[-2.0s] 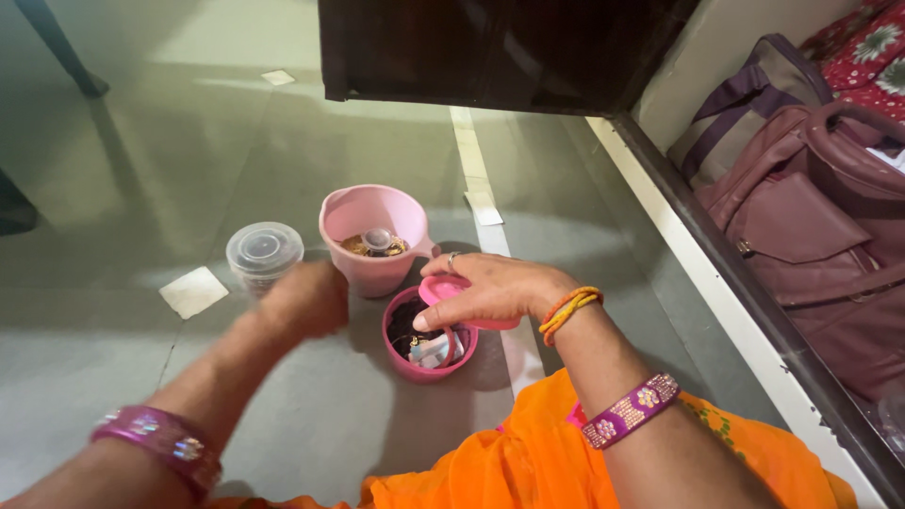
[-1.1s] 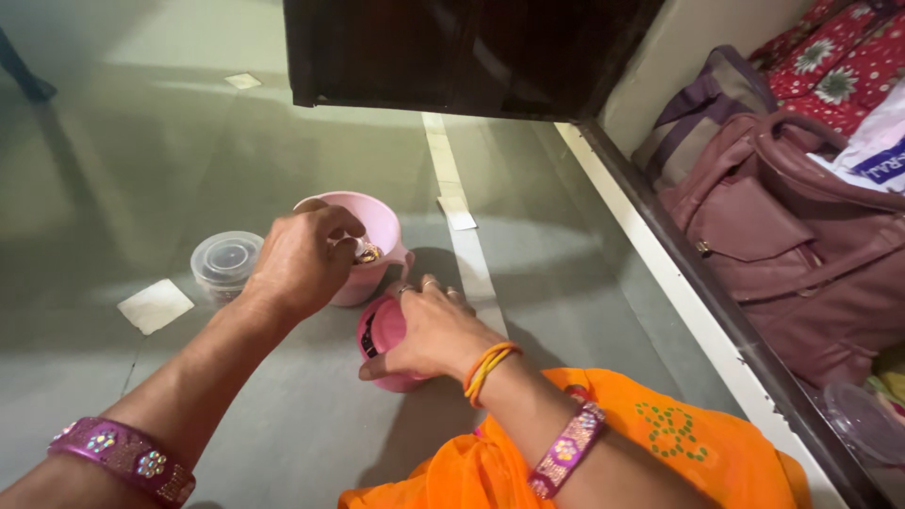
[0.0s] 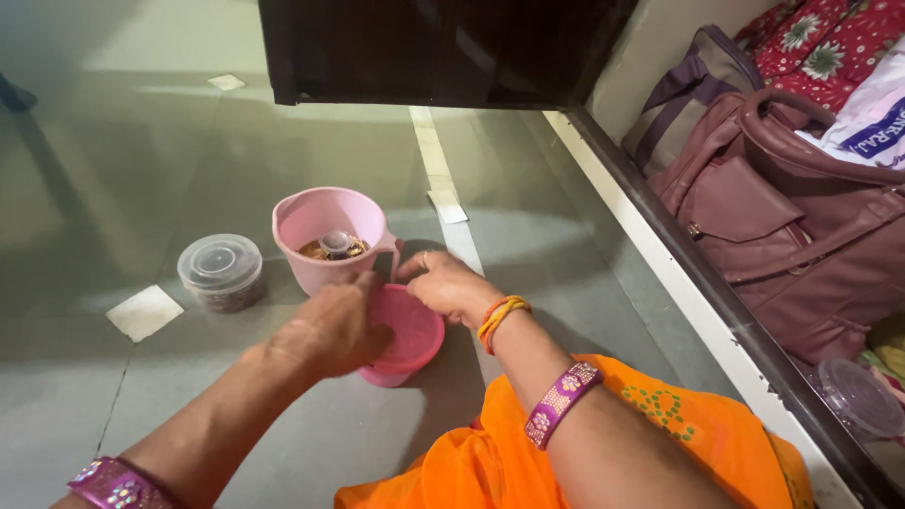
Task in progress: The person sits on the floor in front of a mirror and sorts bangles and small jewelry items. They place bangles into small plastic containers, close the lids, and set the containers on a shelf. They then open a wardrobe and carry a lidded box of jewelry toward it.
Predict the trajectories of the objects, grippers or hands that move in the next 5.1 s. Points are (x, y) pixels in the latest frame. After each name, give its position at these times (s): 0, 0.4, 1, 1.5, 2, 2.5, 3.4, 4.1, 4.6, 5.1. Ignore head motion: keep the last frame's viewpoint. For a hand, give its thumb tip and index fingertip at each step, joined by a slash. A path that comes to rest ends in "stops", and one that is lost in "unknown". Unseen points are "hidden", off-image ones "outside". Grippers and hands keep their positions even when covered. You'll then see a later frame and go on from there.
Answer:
bright pink round lid: (400, 327) (391, 325) (364, 192) (367, 196) (361, 197) (359, 193) (370, 223) (341, 210) (375, 229) (401, 178)
bright pink round container: (396, 353) (394, 346) (385, 244) (394, 250) (389, 246) (389, 240) (397, 251) (375, 249) (399, 247) (434, 217)
left hand: (390, 333)/(376, 274) (406, 382)/(380, 272) (398, 247)/(330, 144) (420, 211)/(337, 156) (413, 188)/(336, 160) (415, 205)/(339, 153) (419, 235)/(374, 178) (377, 203)/(345, 159) (429, 262)/(403, 174) (443, 230)/(450, 112)
right hand: (416, 293)/(404, 281) (394, 289)/(385, 290) (420, 187)/(351, 209) (437, 187)/(367, 192) (432, 189)/(373, 182) (425, 177)/(358, 187) (423, 199)/(350, 207) (407, 198)/(363, 192) (413, 194)/(350, 200) (486, 125)/(383, 159)

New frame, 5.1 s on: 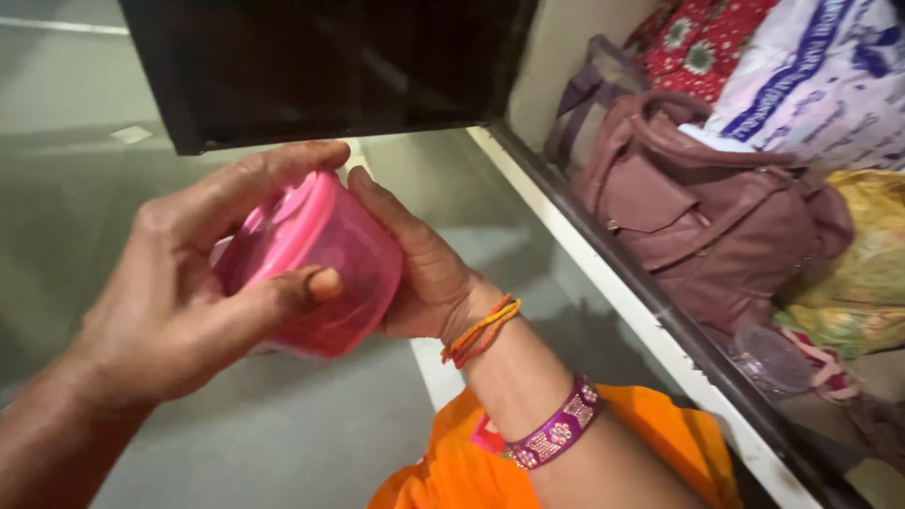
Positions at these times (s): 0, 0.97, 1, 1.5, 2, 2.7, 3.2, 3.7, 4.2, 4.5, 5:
bright pink round lid: (279, 240) outside outside outside outside outside outside stops
bright pink round container: (325, 271) outside outside outside outside outside outside stops
light pink plastic mug: (197, 284) (197, 284) (197, 284) (197, 284) (197, 284) (197, 284) (197, 284) (197, 284) (197, 284) (197, 284) (219, 290)
left hand: (329, 287)/(325, 165) outside/(853, 257) outside/(853, 273) (875, 474)/(851, 418) (871, 463)/(861, 404) (861, 472)/(846, 425) (796, 349)/(794, 305) (383, 223)/(392, 181) (207, 291)/(202, 259) (217, 310)/(203, 264) (251, 342)/(235, 301)
right hand: (372, 169)/(279, 213) outside outside outside outside outside (851, 228)/outside (406, 182)/(428, 116) (275, 321)/(247, 268) (284, 341)/(263, 281) (289, 330)/(297, 302)

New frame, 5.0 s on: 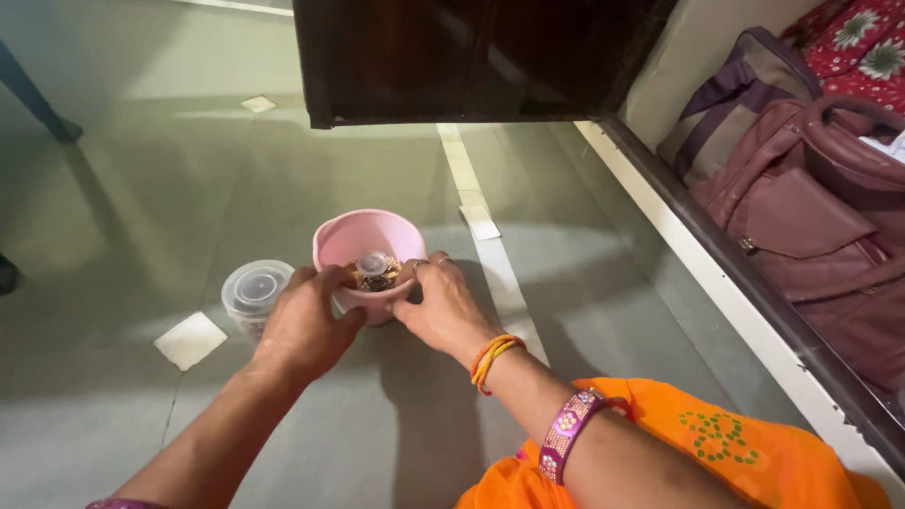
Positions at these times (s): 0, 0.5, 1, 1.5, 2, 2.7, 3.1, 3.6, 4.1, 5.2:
light pink plastic mug: (371, 264) (377, 280) (381, 253) (436, 196) outside hidden hidden outside outside outside
left hand: (359, 314)/(347, 272) (374, 324)/(354, 294) (350, 287)/(355, 258) (383, 234)/(352, 152) (614, 233)/(581, 120) outside outside outside outside (646, 149)/(623, 121)
right hand: (393, 307)/(401, 281) (392, 328)/(399, 297) (391, 304)/(409, 282) (418, 251)/(446, 235) (675, 239)/(705, 216) outside outside outside outside (613, 176)/(649, 94)

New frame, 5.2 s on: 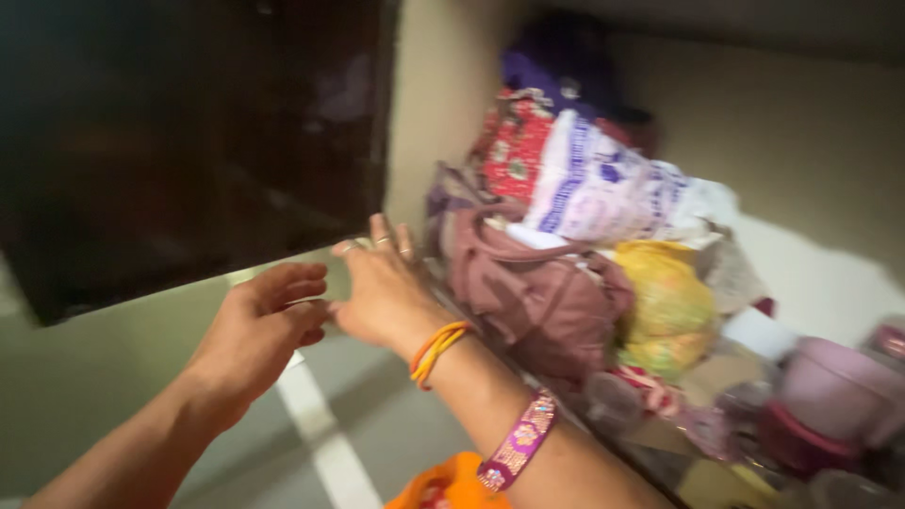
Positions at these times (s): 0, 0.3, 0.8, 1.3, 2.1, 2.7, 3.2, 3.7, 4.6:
clear round lidded container: outside outside outside outside outside outside outside (183, 428) (469, 303)
left hand: (327, 297)/(320, 272) (89, 380)/(101, 346) (44, 482)/(28, 472) outside/(5, 506) (20, 376)/(47, 388) (18, 370)/outside (46, 353)/(82, 347) (214, 342)/(213, 315) (402, 289)/(396, 278)
right hand: (327, 311)/(339, 245) (132, 418)/(139, 338) outside/(114, 437) outside (39, 408)/(49, 369) (89, 349)/(57, 370) (49, 352)/(55, 419) (249, 314)/(216, 343) (434, 318)/(426, 268)

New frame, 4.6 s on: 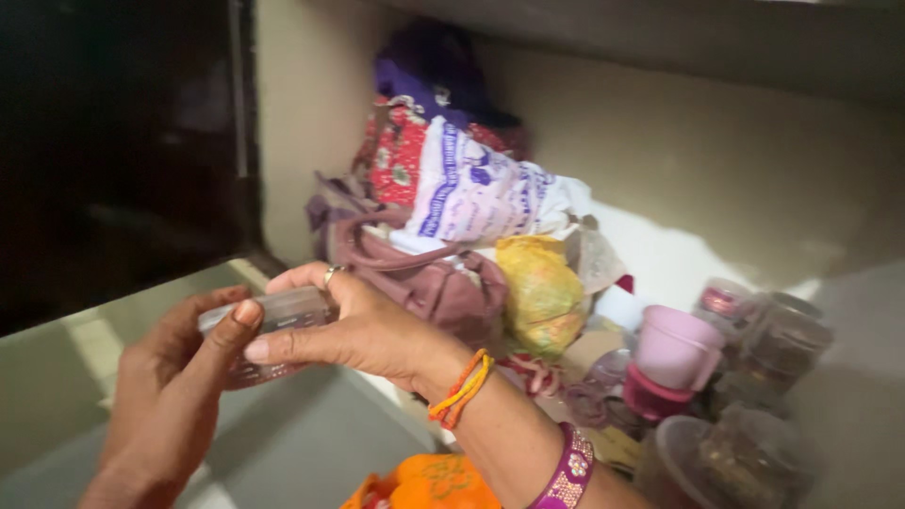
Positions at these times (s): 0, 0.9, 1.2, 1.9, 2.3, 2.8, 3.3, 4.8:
light pink plastic mug: (677, 348) (677, 348) (677, 348) (677, 348) (677, 348) (675, 340) (696, 347) (692, 341)
clear round lidded container: (269, 334) (706, 306) (727, 330) (766, 330) (753, 370) (769, 379) stops
left hand: (239, 319)/(243, 305) (674, 311)/(657, 299) (687, 367)/(684, 345) (659, 401)/(657, 379) (651, 401)/(651, 385) (644, 402)/(642, 389) (644, 403)/(642, 394) (565, 396)/(541, 381)
right hand: (263, 348)/(269, 293) (691, 305)/(714, 283) (705, 335)/(743, 318) (732, 328)/(766, 316) (724, 370)/(753, 361) (661, 354)/(660, 321) (664, 351)/(675, 333) (552, 393)/(553, 383)

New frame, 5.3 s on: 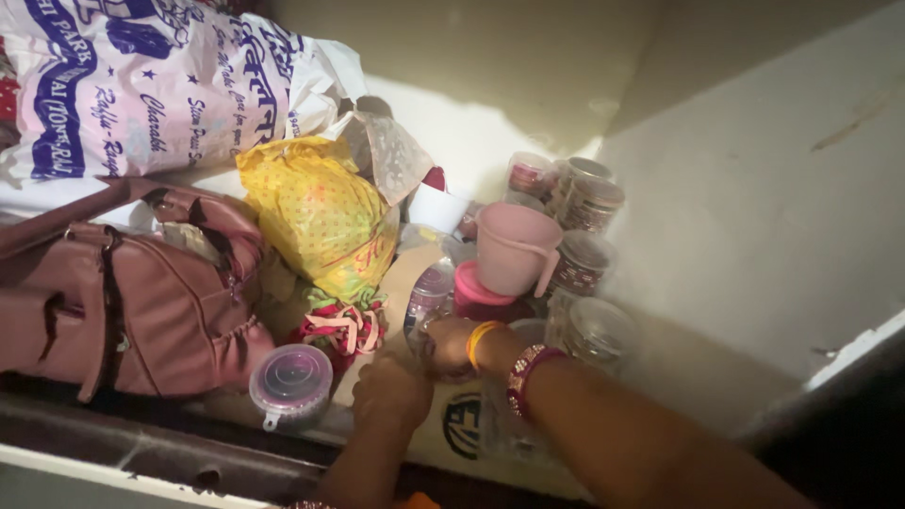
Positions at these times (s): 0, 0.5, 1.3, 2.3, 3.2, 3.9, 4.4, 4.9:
pink beaded bangles: (450, 362) (437, 356) (438, 354) (437, 356) (495, 401) hidden hidden hidden
left hand: (425, 375)/(390, 366) (423, 384)/(397, 370) (415, 382)/(400, 370) (409, 343)/(399, 330) (275, 83)/(288, 6) unknown
right hand: (435, 359)/(445, 360) (420, 353)/(417, 337) (420, 360)/(428, 358) (409, 334)/(401, 319) outside unknown

